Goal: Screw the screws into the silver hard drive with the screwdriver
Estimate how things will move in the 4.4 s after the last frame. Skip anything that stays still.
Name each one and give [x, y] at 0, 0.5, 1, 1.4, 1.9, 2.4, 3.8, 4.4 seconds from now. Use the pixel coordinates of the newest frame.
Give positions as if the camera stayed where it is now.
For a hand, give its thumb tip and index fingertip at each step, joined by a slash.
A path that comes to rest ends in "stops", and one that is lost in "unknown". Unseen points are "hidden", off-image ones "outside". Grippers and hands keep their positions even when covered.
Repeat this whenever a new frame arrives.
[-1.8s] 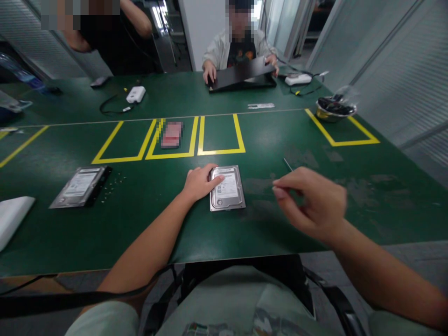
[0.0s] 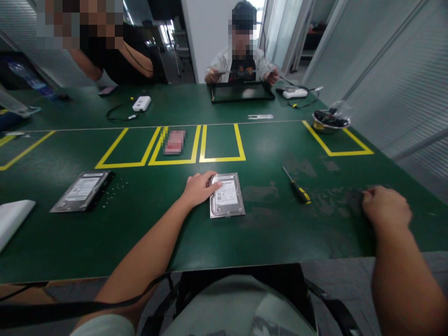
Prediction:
black and yellow screwdriver: [298, 188] [298, 188] [298, 188] [298, 188] [298, 188] [298, 188] [289, 174] [244, 176]
left hand: [221, 183]/[217, 176] [221, 183]/[217, 176] [221, 186]/[216, 174] [221, 187]/[217, 175] [229, 193]/[230, 190] [218, 183]/[219, 183] [219, 180]/[220, 183] [213, 177]/[214, 180]
right hand: [363, 192]/[364, 194] [309, 169]/[308, 172] [228, 184]/[229, 188] [233, 190]/[233, 193] [230, 188]/[231, 192] [233, 188]/[229, 188] [288, 179]/[284, 176] [239, 178]/[234, 168]

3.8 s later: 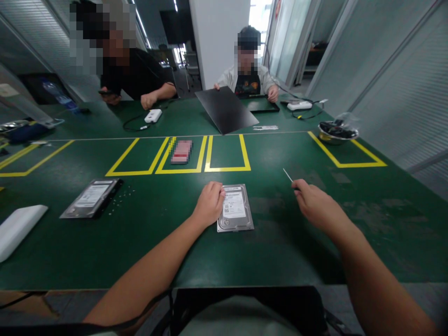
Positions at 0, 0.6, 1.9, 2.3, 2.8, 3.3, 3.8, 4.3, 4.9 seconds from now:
black and yellow screwdriver: [296, 187] [250, 188] [243, 190] stops
left hand: [224, 191]/[225, 194] [218, 187]/[219, 191] [217, 186]/[218, 186] [217, 184]/[217, 188] [217, 186]/[217, 187] [217, 188]/[217, 185] [217, 186]/[218, 185] stops
right hand: [295, 191]/[291, 188] [244, 189]/[240, 179] [235, 207]/[235, 193] stops

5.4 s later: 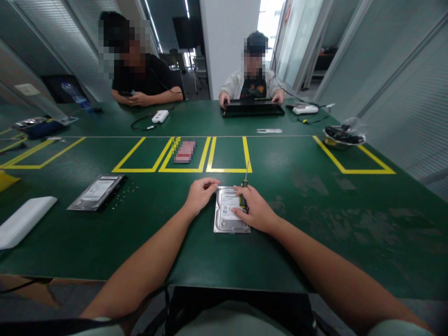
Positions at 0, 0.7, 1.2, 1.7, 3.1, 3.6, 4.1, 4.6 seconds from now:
black and yellow screwdriver: [244, 191] [245, 190] [245, 190] [244, 190] [244, 190] [244, 190] [243, 190] [251, 183]
right hand: [235, 210]/[235, 197] [236, 209]/[235, 197] [235, 209]/[235, 196] [236, 209]/[236, 197] [236, 209]/[235, 197] [236, 209]/[235, 197] [236, 208]/[235, 197] [243, 197]/[240, 185]

